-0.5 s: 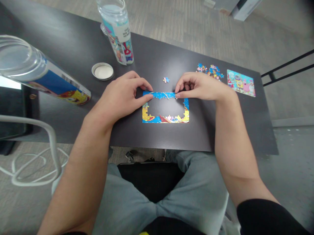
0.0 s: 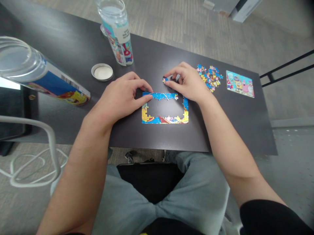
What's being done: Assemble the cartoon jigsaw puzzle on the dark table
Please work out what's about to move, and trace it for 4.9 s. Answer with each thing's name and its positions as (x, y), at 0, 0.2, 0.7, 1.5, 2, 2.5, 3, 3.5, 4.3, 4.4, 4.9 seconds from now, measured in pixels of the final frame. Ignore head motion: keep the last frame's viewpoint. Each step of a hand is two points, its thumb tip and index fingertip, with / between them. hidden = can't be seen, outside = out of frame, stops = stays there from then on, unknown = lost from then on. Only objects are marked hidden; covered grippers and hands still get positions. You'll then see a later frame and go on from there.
blue and pink edge puzzle piece: (165, 80) (168, 83) (180, 95) (179, 97) stops
right hand: (162, 85)/(164, 80) (162, 89)/(169, 83) (179, 99)/(181, 92) (174, 102)/(179, 94) (178, 100)/(184, 94) (177, 102)/(183, 96) (175, 102)/(182, 96) (174, 95)/(182, 94) (175, 98)/(182, 90) (175, 100)/(182, 90) (173, 93)/(181, 90)

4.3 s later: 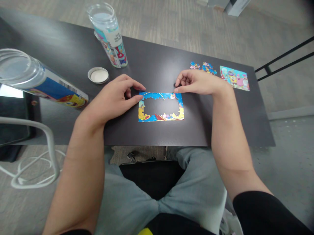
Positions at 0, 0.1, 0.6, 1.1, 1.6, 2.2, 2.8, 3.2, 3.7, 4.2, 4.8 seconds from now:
pile of loose puzzle pieces: (204, 67) (204, 67) (204, 67) (204, 67) (195, 68) (192, 74) (195, 85) (196, 92) (197, 91) stops
left hand: (145, 98)/(144, 93) (144, 97)/(144, 93) (144, 96)/(144, 92) (143, 94)/(142, 93) (146, 94)/(142, 94) (144, 91)/(139, 94) (146, 91)/(139, 91) (140, 87)/(135, 87) (136, 85)/(131, 85) (141, 87)/(131, 73) (143, 88)/(135, 72)
right hand: (170, 96)/(177, 88) (170, 98)/(177, 88) (168, 91)/(176, 88) (209, 66)/(207, 59) (181, 72)/(195, 61) (180, 82)/(182, 71) (187, 87)/(192, 76) (176, 81)/(174, 79) (183, 77)/(182, 77) (184, 80)/(180, 77) (190, 75)/(188, 75)

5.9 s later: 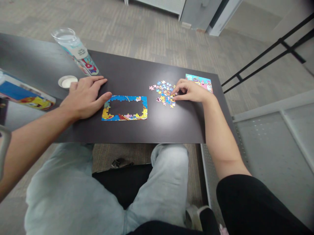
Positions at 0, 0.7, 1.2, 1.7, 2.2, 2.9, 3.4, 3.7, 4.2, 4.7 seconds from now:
yellow puzzle piece: (172, 97) (145, 106) (141, 114) stops
left hand: (108, 86)/(106, 81) (113, 92)/(111, 81) (115, 94)/(112, 79) (113, 91)/(110, 80) (115, 92)/(110, 80) (115, 91)/(109, 80) (113, 90)/(110, 80) stops
right hand: (171, 100)/(171, 97) (144, 108)/(146, 103) (138, 114)/(144, 111) (139, 115)/(143, 112) (138, 116)/(144, 113) (139, 116)/(145, 114) (172, 86)/(177, 86) (174, 96)/(177, 94) (158, 103)/(158, 99) (159, 103)/(159, 97)

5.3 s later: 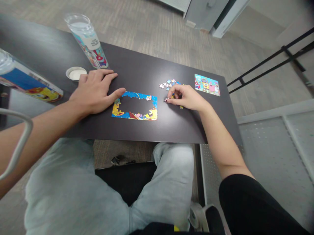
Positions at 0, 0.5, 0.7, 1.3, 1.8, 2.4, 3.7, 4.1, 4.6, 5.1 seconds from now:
pink and white puzzle piece: (166, 100) (146, 102) stops
red and orange puzzle piece: hidden hidden hidden hidden hidden hidden (180, 92) (181, 92) (179, 94) (155, 103)
right hand: (165, 103)/(168, 100) (146, 102)/(148, 103) (148, 101)/(147, 100) (149, 102)/(146, 101) (152, 96)/(151, 95) (177, 82)/(177, 81) (179, 94)/(180, 90) (181, 93)/(179, 91) (179, 96)/(181, 94) (157, 103)/(156, 100)

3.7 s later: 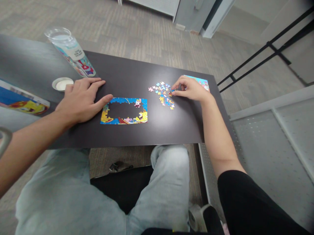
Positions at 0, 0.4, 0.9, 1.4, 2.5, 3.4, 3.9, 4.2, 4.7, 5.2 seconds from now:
red and orange puzzle piece: (171, 94) (171, 93) (170, 96) (144, 107) (142, 112) stops
right hand: (169, 96)/(171, 92) (171, 95)/(170, 93) (169, 98)/(171, 95) (146, 107)/(146, 104) (142, 117)/(141, 111) (141, 112)/(144, 110) (142, 114)/(145, 112) (143, 110)/(144, 109) (159, 82)/(162, 82) (173, 96)/(177, 91)

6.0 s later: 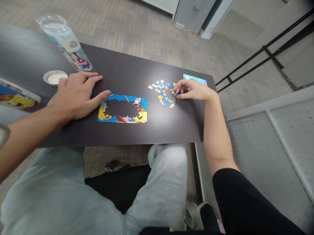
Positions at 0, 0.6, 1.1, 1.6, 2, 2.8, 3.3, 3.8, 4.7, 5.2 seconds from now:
blue puzzle piece with yellow tip: (175, 94) (176, 97) (174, 98) (174, 99) (157, 97) (145, 107) (147, 108) (150, 110) (154, 111) (157, 106)
right hand: (176, 99)/(175, 93) (174, 100)/(177, 96) (176, 100)/(178, 96) (173, 104)/(176, 98) (154, 101)/(157, 96) (142, 111)/(144, 103) (145, 110)/(144, 105) (146, 113)/(147, 107) (150, 114)/(151, 107) (153, 109)/(156, 103)

